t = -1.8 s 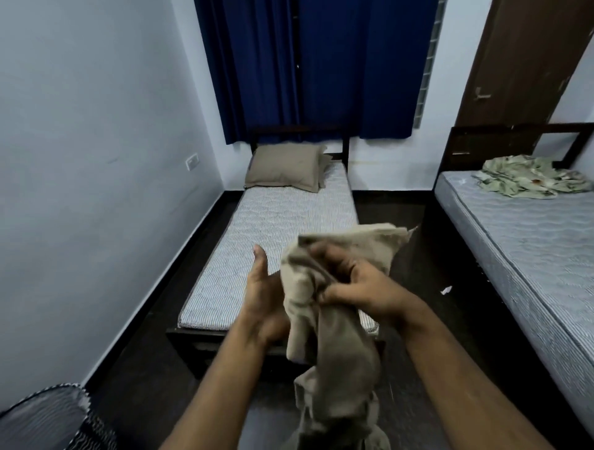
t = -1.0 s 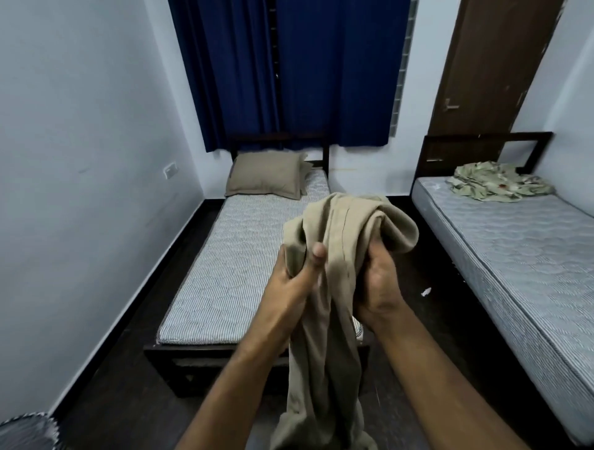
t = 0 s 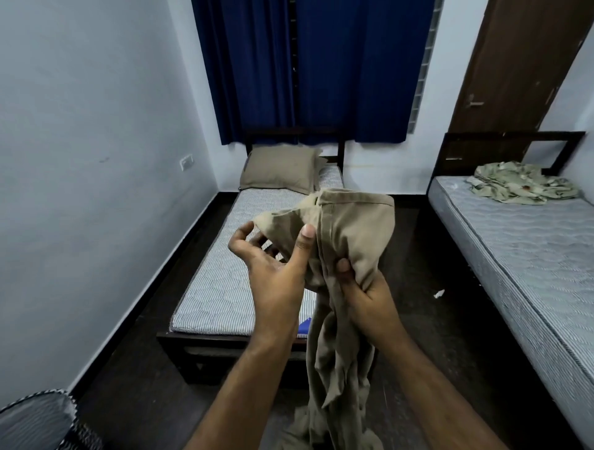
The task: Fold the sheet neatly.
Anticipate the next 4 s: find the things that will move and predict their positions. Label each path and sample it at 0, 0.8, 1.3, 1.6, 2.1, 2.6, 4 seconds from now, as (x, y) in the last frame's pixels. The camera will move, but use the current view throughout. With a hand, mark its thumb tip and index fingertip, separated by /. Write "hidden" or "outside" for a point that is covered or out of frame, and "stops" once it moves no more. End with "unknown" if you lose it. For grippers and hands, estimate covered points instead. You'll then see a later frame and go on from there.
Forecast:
khaki bed sheet: (336, 311) (338, 340) (337, 313) (326, 286) (314, 290) (321, 326) (324, 368)
left hand: (310, 227)/(262, 223) (320, 229)/(324, 230) (337, 233)/(336, 221) (275, 192)/(278, 186) (226, 189)/(224, 188) (288, 220)/(292, 216) (308, 246)/(314, 247)
right hand: (338, 258)/(328, 248) (336, 283)/(325, 262) (347, 231)/(348, 219) (384, 179)/(373, 175) (422, 177)/(412, 179) (336, 209)/(331, 219) (314, 251)/(318, 241)

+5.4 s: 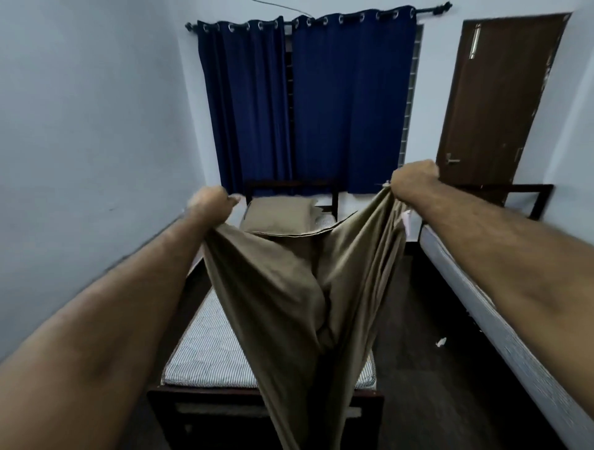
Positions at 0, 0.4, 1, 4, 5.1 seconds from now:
khaki bed sheet: (311, 311) (298, 324) (306, 295) outside outside
left hand: (240, 197)/(222, 209) (248, 224)/(229, 224) (236, 168)/(238, 154) outside outside
right hand: (402, 185)/(403, 186) (365, 184)/(365, 185) (366, 185)/(355, 185) (5, 122)/outside (8, 190)/(4, 193)

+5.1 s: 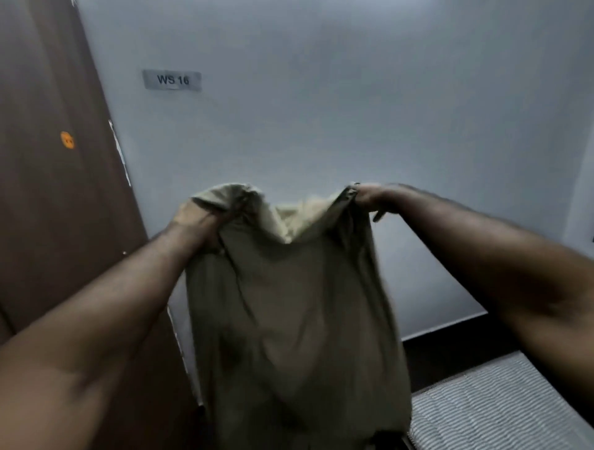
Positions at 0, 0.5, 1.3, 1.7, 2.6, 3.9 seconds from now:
khaki bed sheet: (297, 325) (294, 327) (288, 330) (295, 327) (317, 359) (289, 332)

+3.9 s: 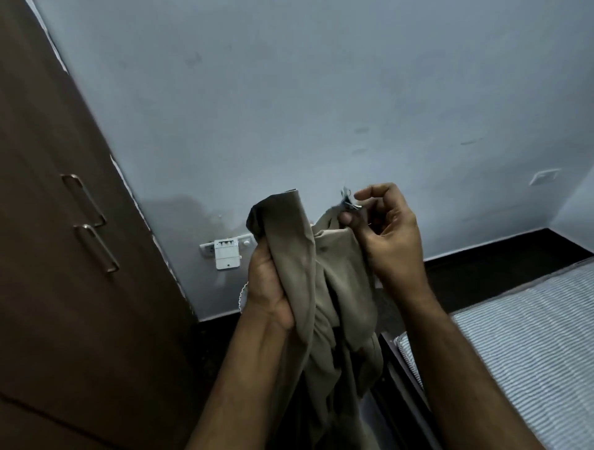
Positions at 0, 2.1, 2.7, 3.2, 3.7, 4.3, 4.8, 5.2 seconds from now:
khaki bed sheet: (325, 320) (361, 271) (332, 284) (326, 273) (324, 295) (328, 303) (332, 303) (323, 231)
right hand: (342, 214)/(358, 201) (371, 205)/(342, 192) (341, 187)/(344, 190) (372, 162)/(367, 158) (354, 200)/(328, 196) (317, 216)/(308, 211) (320, 176)/(313, 185) (312, 14)/(308, 21)

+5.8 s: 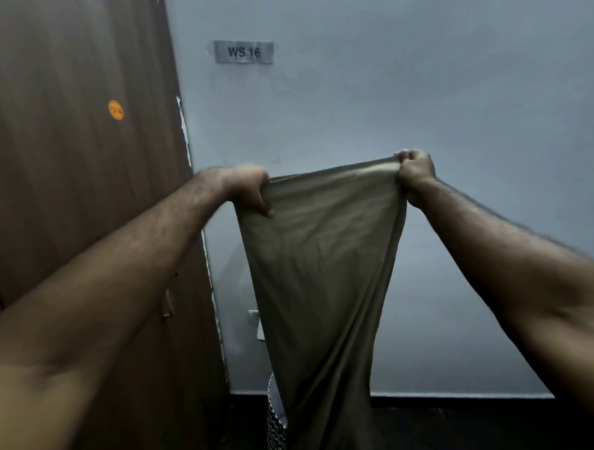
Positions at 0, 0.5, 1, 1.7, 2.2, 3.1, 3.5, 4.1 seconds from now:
khaki bed sheet: (320, 283) (314, 299) (334, 292) (332, 278) (307, 297) (320, 284) (352, 282) (396, 360)
left hand: (272, 219)/(260, 204) (274, 193)/(252, 176) (246, 156)/(249, 152) (270, 213)/(260, 191) (262, 190)/(271, 191) (263, 175)/(269, 178) (308, 171)/(318, 166) (321, 225)/(296, 248)
right hand: (402, 152)/(390, 159) (362, 206)/(370, 184) (377, 202)/(377, 206) (406, 158)/(398, 160) (394, 200)/(395, 200) (390, 212)/(383, 220) (422, 153)/(410, 158) (524, 208)/(524, 218)

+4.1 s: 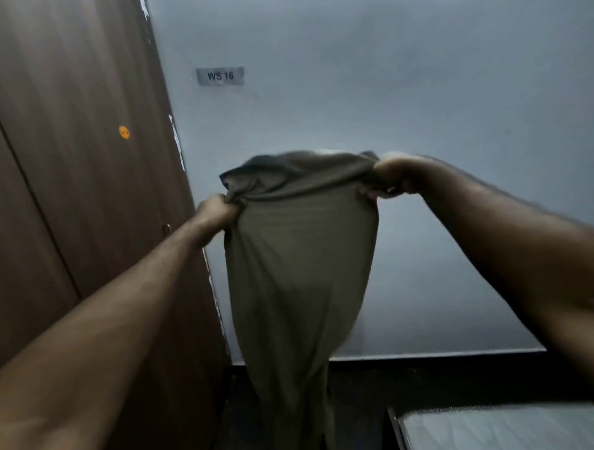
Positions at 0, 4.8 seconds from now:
khaki bed sheet: (297, 274) outside
left hand: (249, 199)/(239, 214) outside

